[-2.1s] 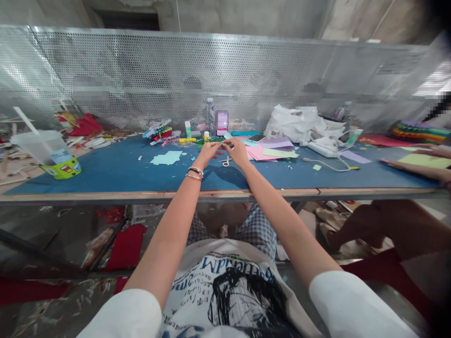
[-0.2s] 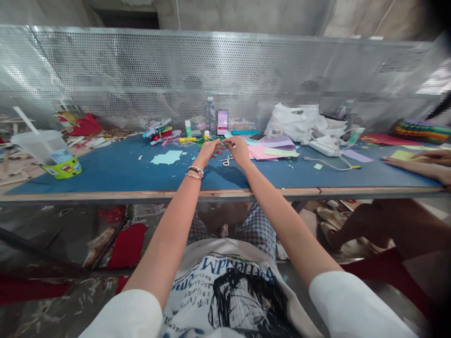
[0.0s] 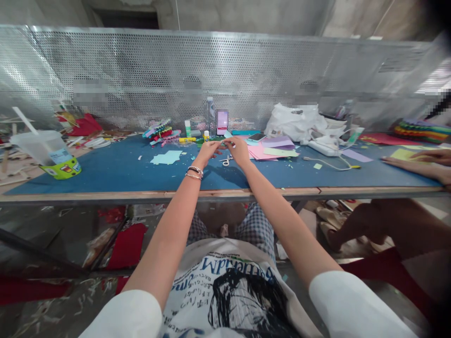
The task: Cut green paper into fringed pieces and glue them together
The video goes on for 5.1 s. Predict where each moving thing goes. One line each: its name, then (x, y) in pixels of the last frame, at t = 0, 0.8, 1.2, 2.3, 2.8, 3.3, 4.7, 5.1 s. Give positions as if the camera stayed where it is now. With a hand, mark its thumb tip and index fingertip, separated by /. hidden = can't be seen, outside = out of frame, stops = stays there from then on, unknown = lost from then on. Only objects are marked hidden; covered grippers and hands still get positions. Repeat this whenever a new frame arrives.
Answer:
left hand: (222, 141)/(225, 145) (221, 144)/(223, 146) (223, 146)/(224, 147) (222, 143)/(224, 148) (202, 132)/(203, 134) (190, 146)/(194, 152) (191, 144)/(197, 150) (236, 153)/(238, 153)
right hand: (227, 142)/(222, 142) (223, 142)/(221, 144) (225, 144)/(223, 145) (225, 144)/(223, 144) (237, 137)/(236, 133) (240, 141)/(239, 140) (248, 149)/(246, 145) (247, 143)/(244, 141)

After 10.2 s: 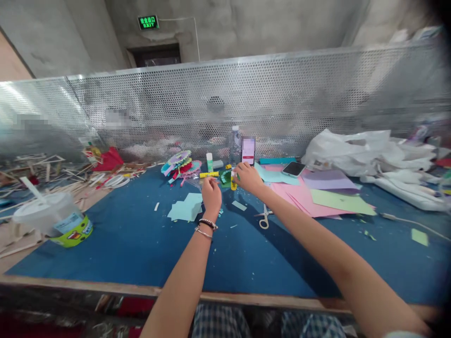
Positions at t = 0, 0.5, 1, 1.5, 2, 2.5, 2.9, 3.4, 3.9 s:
left hand: (214, 181)/(216, 180) (218, 185)/(217, 179) (222, 187)/(221, 180) stops

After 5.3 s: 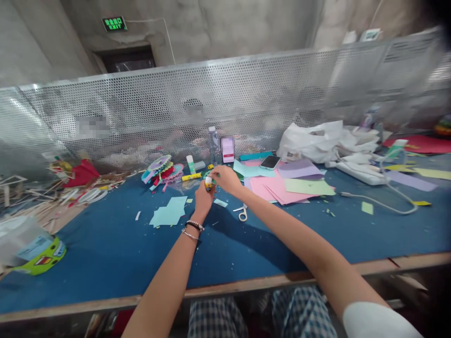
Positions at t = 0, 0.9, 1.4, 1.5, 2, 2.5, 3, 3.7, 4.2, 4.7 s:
small yellow glue stick with white top: (209, 183) (249, 183) (252, 172) (252, 174) (252, 175) stops
green pleated paper fan: (210, 176) (210, 176) (210, 176) (210, 176) (210, 176) (210, 176) (210, 176) (220, 178) (228, 180) (237, 189)
tiny light green paper piece: (211, 176) (258, 178) (265, 177) (266, 177) (274, 176) (268, 176) (273, 175) (268, 176) (257, 180) (248, 186)
left hand: (215, 185)/(212, 184) (254, 184)/(250, 183) (256, 177)/(252, 174) (256, 178)/(252, 175) (258, 181)/(247, 169) (230, 180)/(228, 174) (215, 183)/(208, 178) (226, 180)/(220, 184) (238, 183)/(232, 182) (243, 196)/(241, 187)
right hand: (211, 175)/(209, 178) (260, 176)/(257, 177) (282, 169)/(274, 173) (283, 169)/(275, 173) (273, 174)/(273, 174) (270, 176)/(267, 176) (271, 174)/(268, 174) (268, 176)/(264, 176) (260, 181)/(255, 180) (252, 188)/(247, 186)

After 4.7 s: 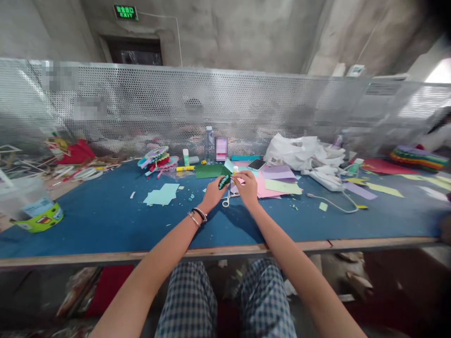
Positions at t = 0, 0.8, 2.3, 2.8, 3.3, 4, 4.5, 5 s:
green pleated paper fan: (224, 181) (230, 184) (230, 193) (233, 194) (235, 194) (236, 194) (233, 193) (231, 194)
left hand: (227, 185)/(226, 178) (233, 186)/(232, 180) (235, 187)/(234, 183) stops

